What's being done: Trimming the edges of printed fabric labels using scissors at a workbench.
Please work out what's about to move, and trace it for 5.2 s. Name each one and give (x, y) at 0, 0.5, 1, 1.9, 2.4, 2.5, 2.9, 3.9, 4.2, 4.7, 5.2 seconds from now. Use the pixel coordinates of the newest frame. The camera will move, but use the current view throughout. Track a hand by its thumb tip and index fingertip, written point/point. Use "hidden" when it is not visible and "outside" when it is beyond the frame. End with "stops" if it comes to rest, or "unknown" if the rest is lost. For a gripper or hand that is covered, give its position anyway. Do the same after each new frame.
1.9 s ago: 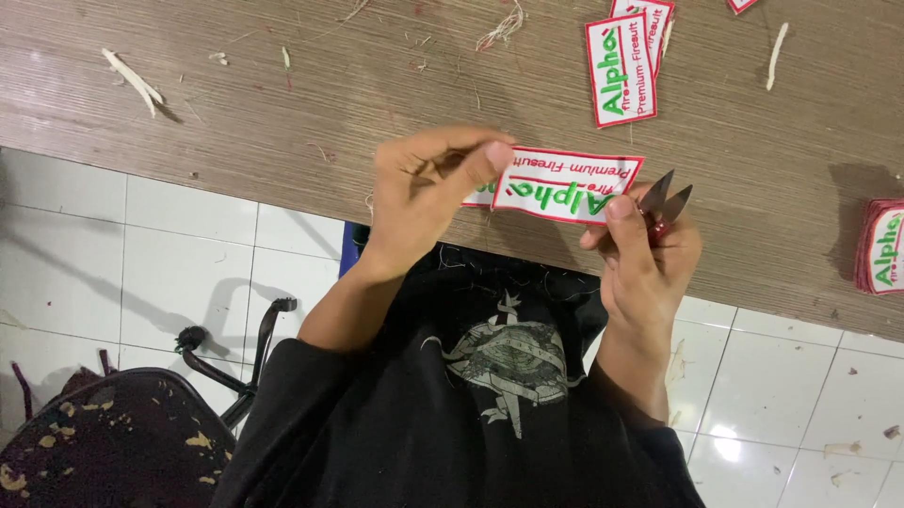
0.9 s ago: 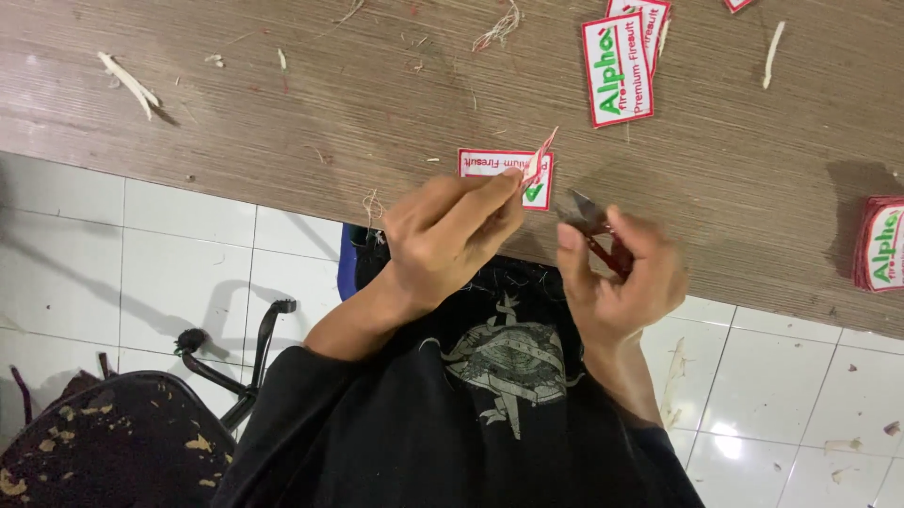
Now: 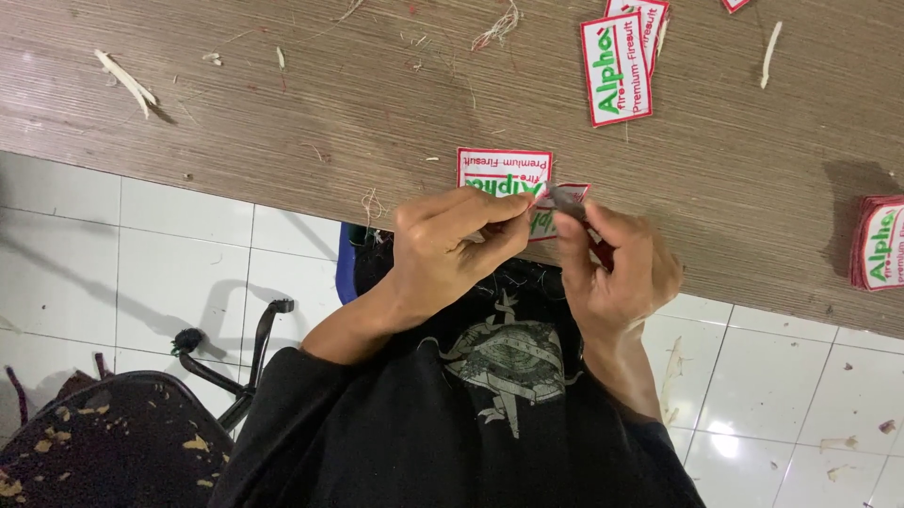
red-handled thread snips: (582, 223) (627, 223) (609, 242) (596, 235) (667, 218) (659, 221) (630, 234) (617, 241) (611, 234) (612, 245) (620, 237)
red-bordered Alpha fabric label: (552, 212) (532, 207) (522, 192) (509, 197) (555, 186) (547, 195) (522, 198) (524, 213) (520, 212) (518, 207) (526, 206)
left hand: (532, 211)/(525, 201) (535, 245)/(541, 215) (538, 210)/(532, 211) (545, 226)/(536, 192) (563, 360)/(591, 233) (556, 307)/(567, 206) (551, 216)/(548, 204) (552, 225)/(553, 221) (556, 227)/(555, 214) (553, 226)/(552, 221) (563, 224)/(559, 223)
right hand: (566, 211)/(593, 205) (587, 200)/(588, 206) (579, 225)/(613, 222) (583, 228)/(601, 225) (621, 204)/(618, 215) (611, 207)/(609, 217) (585, 226)/(638, 206) (594, 235)/(635, 228) (591, 238)/(622, 223) (588, 240)/(613, 234) (581, 252)/(613, 221)

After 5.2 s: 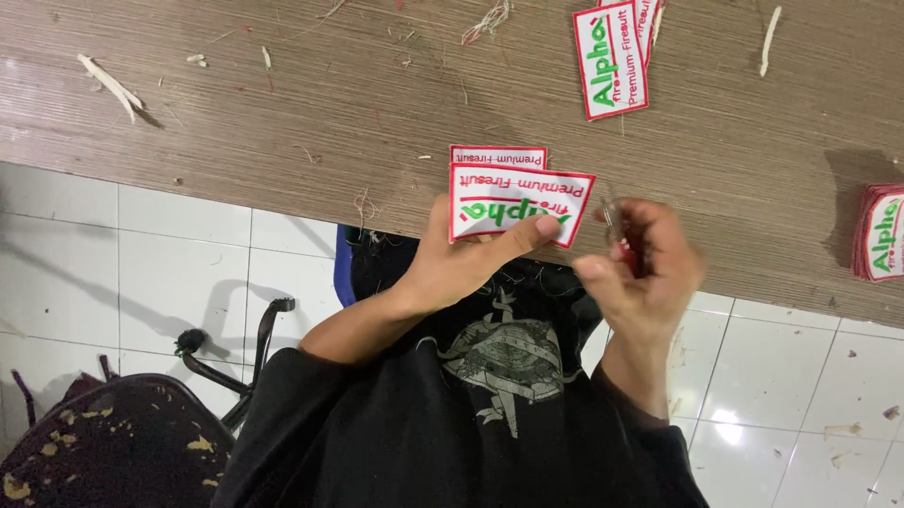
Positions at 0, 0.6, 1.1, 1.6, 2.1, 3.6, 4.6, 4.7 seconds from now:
red-handled thread snips: (617, 233) (729, 165) (617, 225) (590, 224) (587, 221) (594, 231) (584, 230) (630, 219)
red-bordered Alpha fabric label: (520, 205) (552, 196) (527, 191) (518, 189) (525, 199) (559, 189) (556, 202) (557, 203)
left hand: (557, 223)/(554, 221) (538, 213)/(543, 194) (531, 200)/(531, 164) (526, 199)/(530, 176) (530, 202)/(535, 190) (533, 206)/(544, 186) (523, 214)/(534, 202) (525, 215)/(534, 201)
right hand: (578, 250)/(610, 216) (711, 160)/(655, 163) (595, 215)/(615, 206) (563, 211)/(601, 213) (571, 215)/(597, 219) (570, 219)/(612, 221) (565, 226)/(600, 226) (616, 208)/(647, 204)

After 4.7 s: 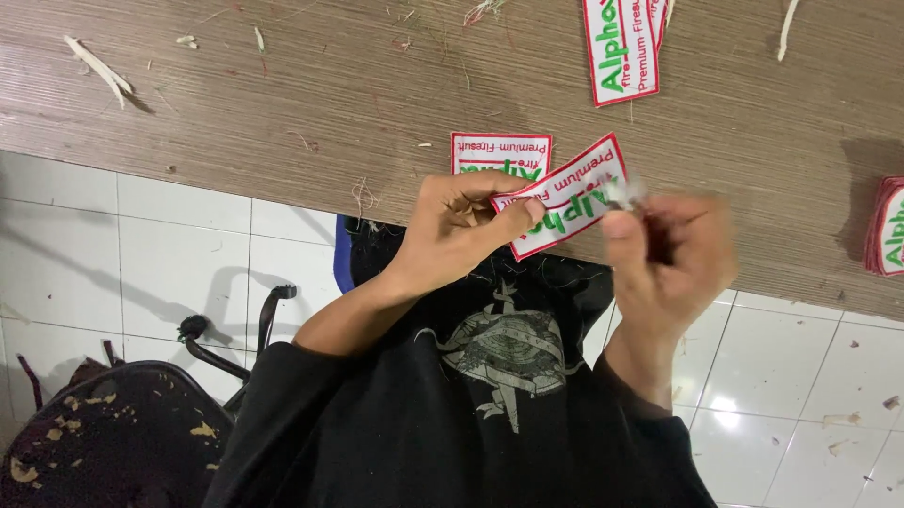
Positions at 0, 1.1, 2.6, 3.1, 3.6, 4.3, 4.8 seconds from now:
red-handled thread snips: (638, 212) (877, 78) (634, 178) (629, 192) (628, 201) (601, 212) (587, 218)
red-bordered Alpha fabric label: (564, 196) (771, 80) (759, 94) stops
red-bordered Alpha fabric label: (501, 158) (501, 158) (568, 166) (568, 175) (569, 157) (551, 258) (551, 268)
left hand: (529, 207)/(539, 192) (473, 133)/(481, 99) (464, 109)/(456, 36) (518, 208)/(511, 223) (505, 181)/(517, 157) (525, 208)/(531, 204) (530, 211)/(533, 213)
right hand: (624, 201)/(656, 196) (839, 70)/(823, 133) (587, 163)/(573, 167) (588, 170)/(582, 167) (592, 162)/(583, 176) (582, 214)/(585, 209) (575, 218)/(581, 224)

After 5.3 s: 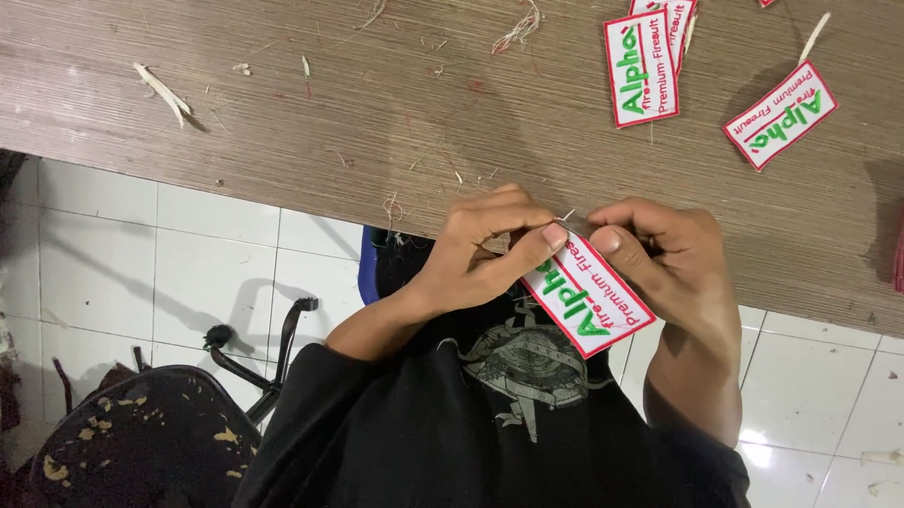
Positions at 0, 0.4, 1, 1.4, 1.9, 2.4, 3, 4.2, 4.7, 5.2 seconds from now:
red-handled thread snips: (600, 233) (628, 253) (634, 237) (632, 215) (611, 226) (608, 230) (605, 221) (632, 233) (648, 222) (625, 238)
red-bordered Alpha fabric label: (585, 289) (579, 286) (560, 255) (538, 238) (539, 244) (537, 243) (536, 244) (570, 237) (577, 226) (573, 207)
left hand: (562, 233)/(560, 240) (560, 231)/(563, 233) (463, 121)/(491, 73) (552, 206)/(554, 198) (541, 206)/(552, 207) (533, 212)/(552, 215) (538, 212)/(560, 204) (543, 212)/(559, 198) (507, 175)/(483, 103) (550, 174)/(553, 162)
right hand: (596, 234)/(588, 234) (621, 255)/(598, 247) (583, 231)/(583, 249) (617, 201)/(631, 201) (585, 207)/(611, 217) (582, 217)/(614, 219) (594, 210)/(611, 218) (596, 223)/(610, 227) (608, 212)/(626, 240) (598, 223)/(631, 223)

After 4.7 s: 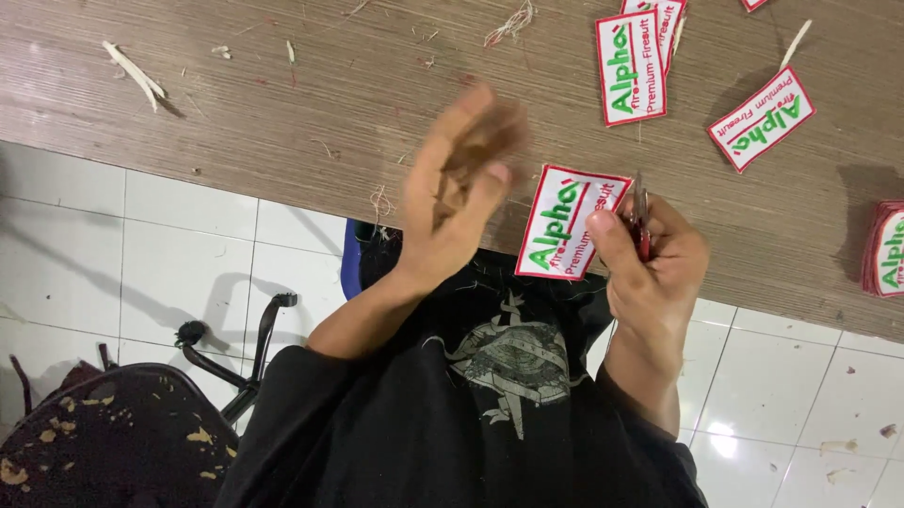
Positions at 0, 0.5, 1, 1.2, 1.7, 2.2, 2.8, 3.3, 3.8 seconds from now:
red-handled thread snips: (640, 220) (617, 236) (606, 227) (607, 229) (606, 227) (607, 228) (599, 227) (623, 227) (633, 233)
red-bordered Alpha fabric label: (569, 223) (568, 204) (576, 211) (576, 212) (576, 212) (574, 213) (570, 219) (574, 230) (559, 238)
left hand: (502, 170)/(481, 95) (546, 170)/(549, 158) (547, 185)/(552, 172) (549, 186)/(554, 169) (554, 190)/(560, 172) (547, 198)/(552, 179) (547, 192)/(551, 179) (553, 201)/(563, 187) (512, 185)/(518, 173)
right hand: (601, 210)/(617, 238) (591, 221)/(623, 221) (583, 216)/(616, 220) (589, 214)/(615, 223) (583, 213)/(611, 224) (584, 217)/(613, 224) (579, 220)/(595, 233) (610, 219)/(622, 231) (589, 221)/(596, 249)

